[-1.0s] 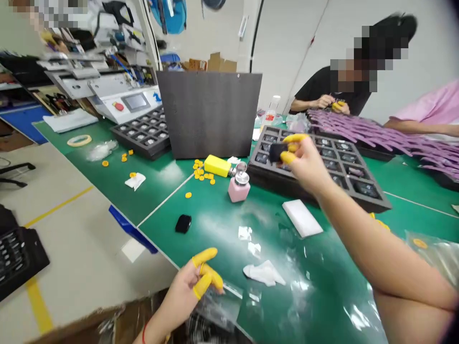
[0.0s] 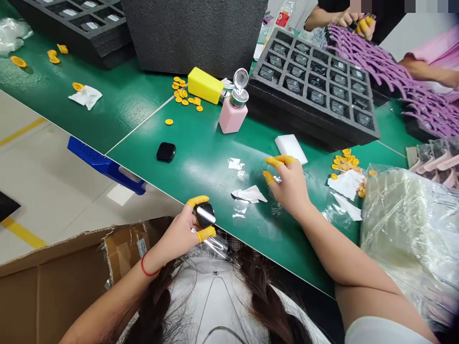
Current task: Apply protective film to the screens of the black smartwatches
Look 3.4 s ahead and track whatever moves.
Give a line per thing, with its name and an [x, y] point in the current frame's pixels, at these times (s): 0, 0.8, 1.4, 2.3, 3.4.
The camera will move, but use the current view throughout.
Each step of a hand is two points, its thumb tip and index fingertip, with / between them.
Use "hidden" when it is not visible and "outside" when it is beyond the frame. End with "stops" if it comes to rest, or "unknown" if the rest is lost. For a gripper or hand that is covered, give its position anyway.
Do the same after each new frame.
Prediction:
white rectangular pad: [291, 148] [221, 208] [217, 227] [277, 149] [277, 149]
clear protective film sheets: [217, 247] [214, 242] [207, 250] [211, 242] [205, 243]
right hand: [265, 174]/[262, 167] [224, 226]/[207, 214] [225, 231]/[213, 219] [208, 203]/[203, 203] [219, 205]/[212, 204]

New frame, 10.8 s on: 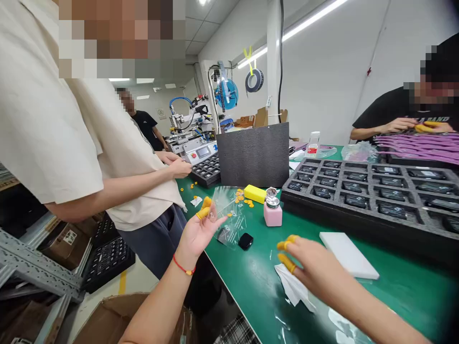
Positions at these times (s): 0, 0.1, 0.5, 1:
white wiping cloth: [293, 286] [285, 277] hidden hidden
clear protective film sheets: [227, 208] [220, 202] [217, 176] hidden
left hand: [205, 211]/[207, 201] [198, 206]/[199, 196] [199, 180]/[197, 173] unknown

